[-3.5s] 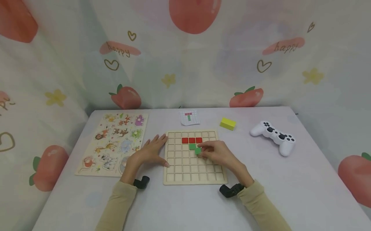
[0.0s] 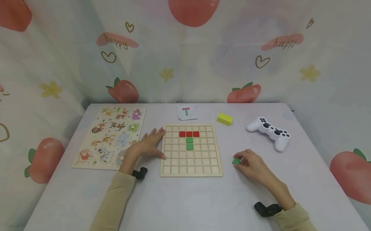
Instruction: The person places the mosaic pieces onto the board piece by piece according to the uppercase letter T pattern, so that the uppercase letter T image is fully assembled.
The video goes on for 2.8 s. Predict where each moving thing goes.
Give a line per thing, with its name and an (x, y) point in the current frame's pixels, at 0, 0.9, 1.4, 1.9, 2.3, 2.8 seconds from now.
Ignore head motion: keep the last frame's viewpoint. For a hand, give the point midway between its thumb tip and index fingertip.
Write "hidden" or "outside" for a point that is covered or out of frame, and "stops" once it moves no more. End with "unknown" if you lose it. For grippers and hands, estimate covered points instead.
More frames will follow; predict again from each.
green square mosaic tile: (236, 162) (229, 160) (217, 153) (206, 150) (198, 148) (192, 149)
right hand: (241, 161) (234, 157) (225, 151) (213, 149) (205, 147) (199, 149)

